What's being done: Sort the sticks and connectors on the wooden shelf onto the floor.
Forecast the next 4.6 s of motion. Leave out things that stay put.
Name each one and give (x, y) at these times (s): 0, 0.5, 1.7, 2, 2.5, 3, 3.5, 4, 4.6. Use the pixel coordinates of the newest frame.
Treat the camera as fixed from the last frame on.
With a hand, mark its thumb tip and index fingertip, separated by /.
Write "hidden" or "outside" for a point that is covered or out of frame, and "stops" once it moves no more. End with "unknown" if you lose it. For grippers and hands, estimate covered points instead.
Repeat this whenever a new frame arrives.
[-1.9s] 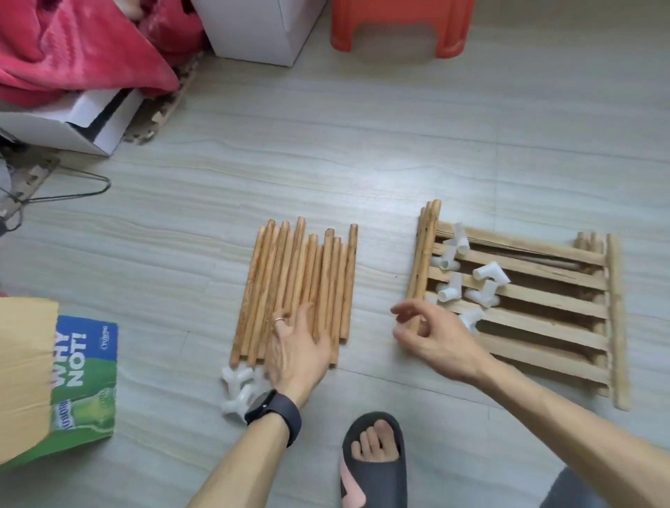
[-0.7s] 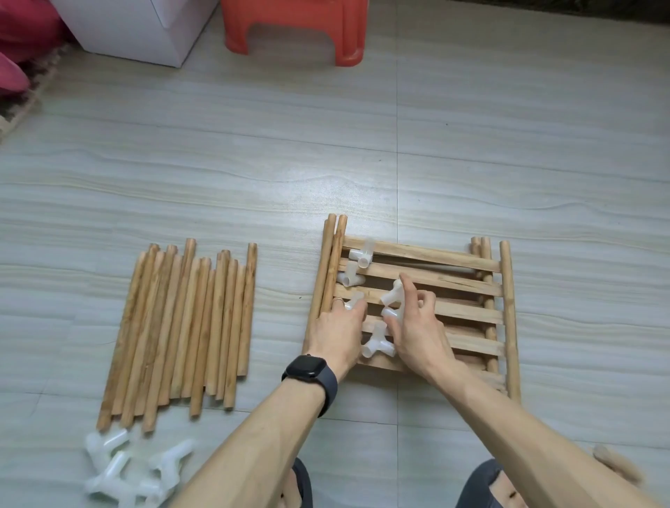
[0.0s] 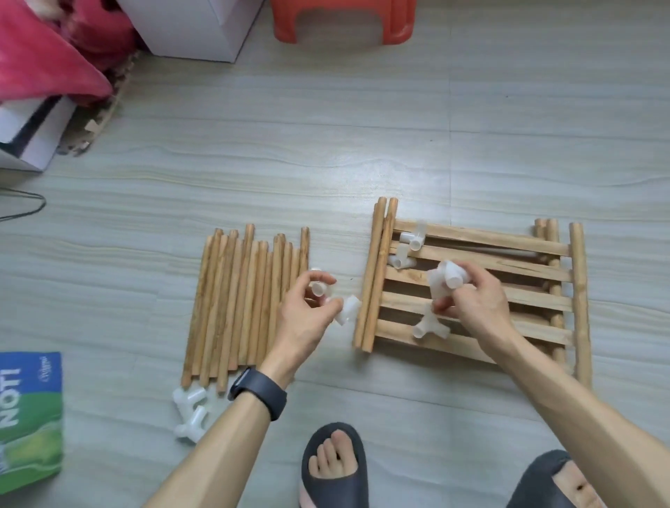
white plastic connectors: (335, 301) (189, 395) hidden hidden hidden hidden hidden hidden hidden
white plastic connectors: (446, 280) (256, 406) hidden hidden hidden hidden hidden hidden hidden
white plastic connectors: (408, 248) (408, 248) (404, 244) (413, 249) (203, 359) (204, 406) hidden hidden hidden
white plastic connector: (430, 325) (430, 325) (446, 328) (454, 324) (290, 374) (270, 408) hidden hidden hidden
slatted wooden shelf panel: (479, 291) (479, 291) (479, 291) (479, 291) (475, 291) (470, 290) (466, 290) (457, 288) (464, 286)
left hand: (339, 303)/(335, 286) (221, 421)/(221, 395) (425, 243)/(416, 235) (418, 242)/(416, 236) (200, 364)/(197, 357) (214, 418)/(214, 419) (388, 291)/(370, 272) (368, 300)/(359, 301) (379, 301)/(370, 305)
right hand: (453, 288)/(436, 271) (252, 429)/(254, 392) (434, 331)/(430, 320) (438, 319)/(439, 308) (285, 376)/(285, 363) (274, 418)/(265, 392) (542, 302)/(555, 288) (557, 351)/(554, 336) (566, 350)/(557, 324)

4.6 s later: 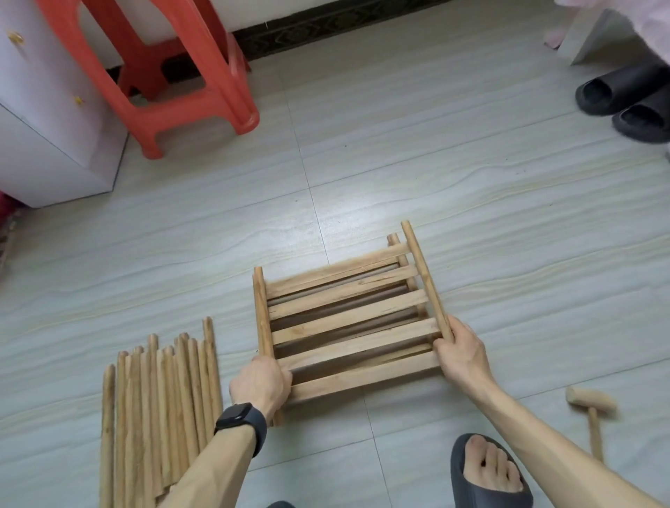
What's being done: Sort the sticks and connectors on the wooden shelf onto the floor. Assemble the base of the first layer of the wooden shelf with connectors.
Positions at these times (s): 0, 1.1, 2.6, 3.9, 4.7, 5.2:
slatted wooden shelf panel: (351, 317) (338, 332) (336, 326) (336, 326) (336, 326) (342, 323)
white plastic connector: hidden hidden hidden (293, 353) (257, 336) (212, 314)
left hand: (278, 363)/(274, 369) (288, 396)/(281, 411) (167, 507)/(153, 499) (307, 364)/(302, 339) (255, 331)/(259, 325) (212, 310)/(207, 308)
right hand: (442, 342)/(433, 321) (426, 300)/(412, 274) (266, 429)/(268, 377) (304, 354)/(294, 347) (297, 333)/(304, 333) (320, 376)/(312, 330)

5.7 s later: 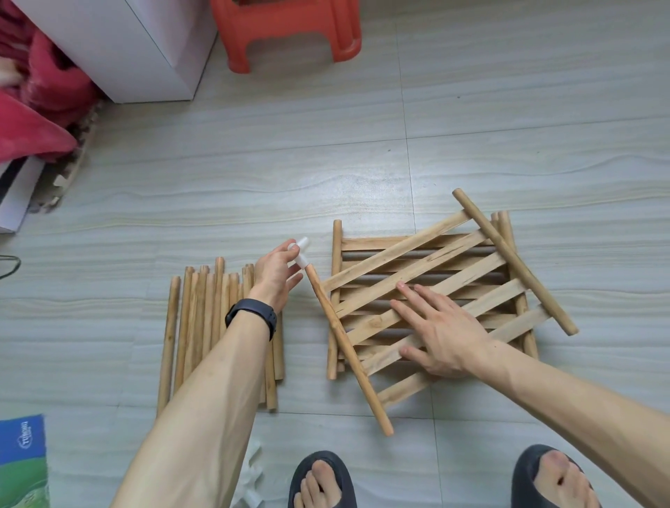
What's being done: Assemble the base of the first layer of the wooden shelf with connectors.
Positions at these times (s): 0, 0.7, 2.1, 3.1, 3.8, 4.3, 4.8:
white plastic connector: hidden hidden hidden (244, 418) (398, 286) (420, 268) (426, 264)
left hand: (296, 249)/(296, 241) (304, 249)/(301, 249) (219, 431)/(214, 412) (255, 392)/(255, 405) (385, 274)/(379, 287) (412, 280)/(405, 283) (432, 249)/(426, 251)
right hand: (397, 343)/(392, 294) (396, 343)/(393, 294) (350, 385)/(333, 334) (351, 387)/(334, 335) (405, 273)/(396, 286) (434, 264)/(425, 270) (432, 265)/(426, 261)

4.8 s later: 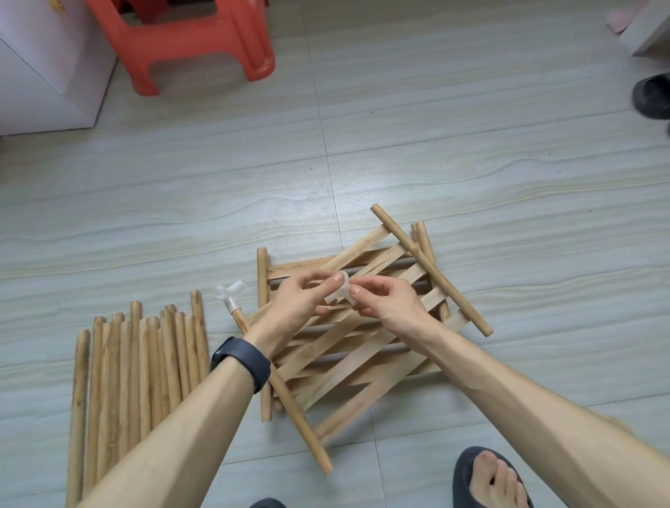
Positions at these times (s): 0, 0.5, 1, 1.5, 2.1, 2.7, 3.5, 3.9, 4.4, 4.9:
slatted wooden shelf panel: (354, 319) (345, 327) (349, 337) (343, 339) (353, 337) (352, 334) (344, 319) (344, 319) (347, 314) (348, 309)
white plastic connector: (341, 289) (339, 203) (376, 209) (377, 221) stops
white plastic connector: hidden hidden hidden hidden hidden (210, 460) (262, 365) (285, 369) (291, 455) (291, 447)
left hand: (346, 274)/(343, 274) (337, 194)/(338, 198) (369, 200)/(375, 204) (317, 223)/(314, 213) outside/(190, 496) (210, 446)/(202, 448) (254, 368)/(260, 346) (268, 378)/(280, 371) (279, 456)/(283, 457) (277, 453)/(277, 440)
right hand: (351, 287)/(345, 284) (409, 263)/(415, 237) (416, 274)/(415, 250) (406, 289)/(412, 258) (286, 455)/(276, 392) (329, 435)/(321, 411) (278, 395)/(283, 367) (297, 377)/(298, 383) (314, 415)/(311, 388) (329, 395)/(313, 374)

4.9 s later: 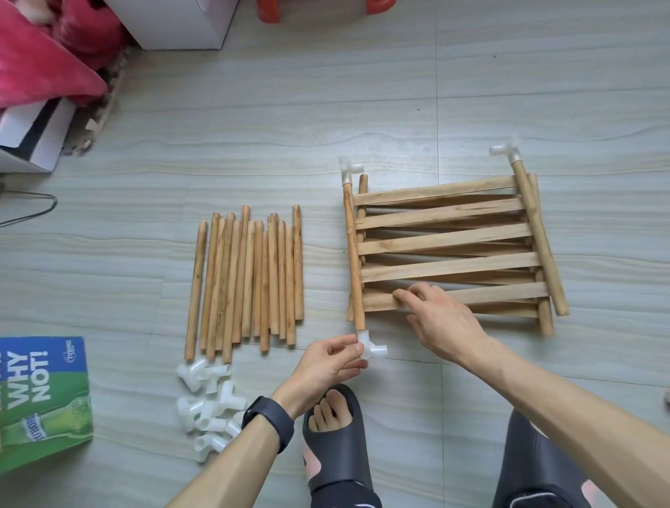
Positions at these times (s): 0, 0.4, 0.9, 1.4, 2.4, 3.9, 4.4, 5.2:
white plastic connector: (370, 347) (370, 349) (368, 349) (360, 346) (367, 336) (371, 325) stops
white plastic connector: hidden hidden hidden hidden hidden (290, 366) (450, 276) (531, 337)
left hand: (362, 343)/(360, 336) (359, 345)/(363, 338) (361, 349)/(363, 336) (351, 348)/(356, 331) (360, 334)/(359, 318) (292, 357)/(288, 357) (440, 270)/(449, 284) (471, 301)/(484, 281)
right hand: (410, 312)/(397, 293) (414, 310)/(398, 292) (416, 309)/(398, 291) (417, 309)/(398, 291) (415, 305)/(398, 290) (408, 316)/(399, 291) (461, 277)/(451, 277) (544, 332)/(532, 336)

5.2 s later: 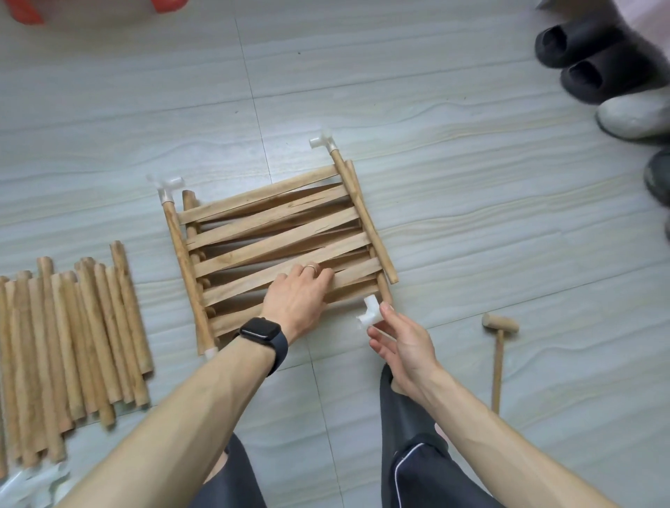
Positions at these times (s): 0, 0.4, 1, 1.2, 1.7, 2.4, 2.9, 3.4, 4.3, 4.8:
white plastic connector: (371, 312) (395, 304) (395, 300) (399, 304) (391, 316) (397, 302) (405, 303) (400, 299) (388, 291) (390, 300)
left hand: (318, 294)/(326, 271) (298, 298)/(313, 279) (301, 297)/(313, 277) (300, 298)/(313, 276) (298, 298)/(312, 274) (297, 297)/(314, 273) (301, 294)/(314, 272) (302, 293)/(314, 274) (300, 294)/(315, 277) (297, 298)/(316, 276)
right hand: (378, 304)/(372, 311) (405, 297)/(397, 303) (408, 292)/(404, 299) (403, 294)/(402, 299) (383, 307)/(379, 311) (396, 296)/(396, 302) (391, 308)/(404, 303) (388, 287)/(398, 305) (395, 288)/(393, 283) (400, 300)/(394, 289)

